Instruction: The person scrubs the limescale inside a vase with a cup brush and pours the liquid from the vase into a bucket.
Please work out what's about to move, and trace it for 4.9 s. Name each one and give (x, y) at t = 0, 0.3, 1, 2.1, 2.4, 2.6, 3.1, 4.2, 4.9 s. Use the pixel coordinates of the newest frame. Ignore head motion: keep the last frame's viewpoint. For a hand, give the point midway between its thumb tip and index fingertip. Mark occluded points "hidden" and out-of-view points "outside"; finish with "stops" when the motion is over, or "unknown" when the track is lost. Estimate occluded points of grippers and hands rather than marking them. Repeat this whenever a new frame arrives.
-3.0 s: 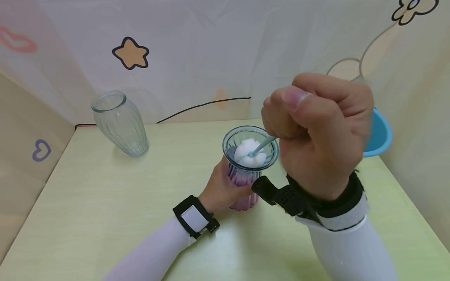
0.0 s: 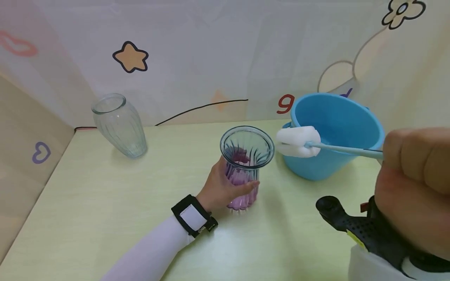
cup brush with white sponge head and light blue handle: hidden (327, 158) (294, 158) (284, 152) (289, 160) (292, 163) (294, 169) (289, 180) (290, 182)

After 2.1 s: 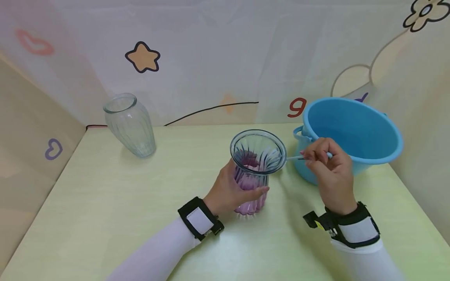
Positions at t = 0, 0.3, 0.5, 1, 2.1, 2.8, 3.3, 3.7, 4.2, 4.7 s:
cup brush with white sponge head and light blue handle: (300, 158) (303, 166) (306, 170) (307, 175) (301, 186) stops
right hand: (312, 160) (327, 174) (331, 179) (329, 189) (310, 204) (309, 193) (287, 178) (261, 167) (246, 160) (242, 163)

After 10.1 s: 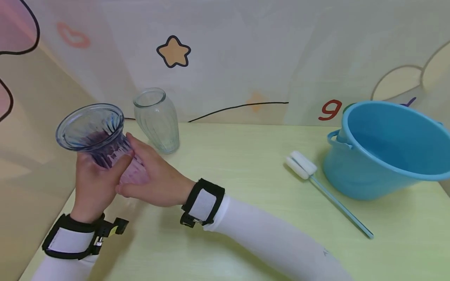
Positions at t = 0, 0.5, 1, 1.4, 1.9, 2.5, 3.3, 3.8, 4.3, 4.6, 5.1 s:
blue and purple ribbed glass vase: (108, 147) (100, 142) (100, 136) (102, 132) (100, 133) (99, 133) (103, 135) stops
left hand: (132, 141) (122, 135) (120, 127) (121, 123) (118, 122) (115, 122) (105, 136) (117, 153) (146, 151) (153, 143) (149, 128)
right hand: (132, 156) (123, 152) (124, 146) (125, 140) (123, 140) (123, 139) (127, 156) (139, 161) (161, 150) (176, 138) (190, 121)

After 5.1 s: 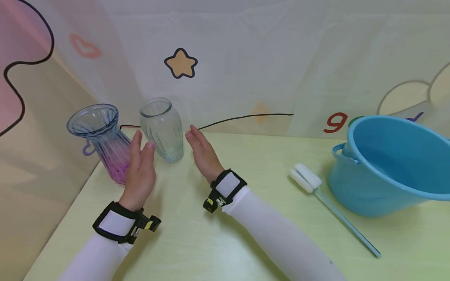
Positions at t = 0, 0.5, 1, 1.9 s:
left hand: (154, 136) (150, 129) (150, 125) (157, 123)
right hand: (195, 130) (190, 120) (185, 118) (185, 118)

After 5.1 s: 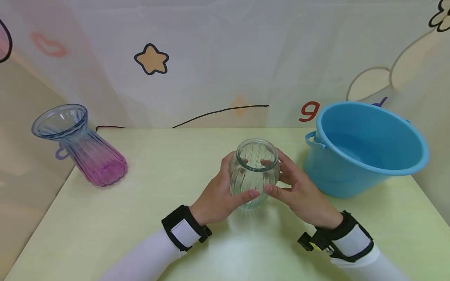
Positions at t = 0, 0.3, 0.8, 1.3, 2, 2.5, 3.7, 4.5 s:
left hand: (252, 168) (252, 169) (251, 171) (251, 171) (237, 176) (231, 184) (246, 167) (265, 161)
right hand: (265, 163) (265, 165) (265, 166) (265, 167) (274, 176) (275, 188) (278, 187) (268, 193)

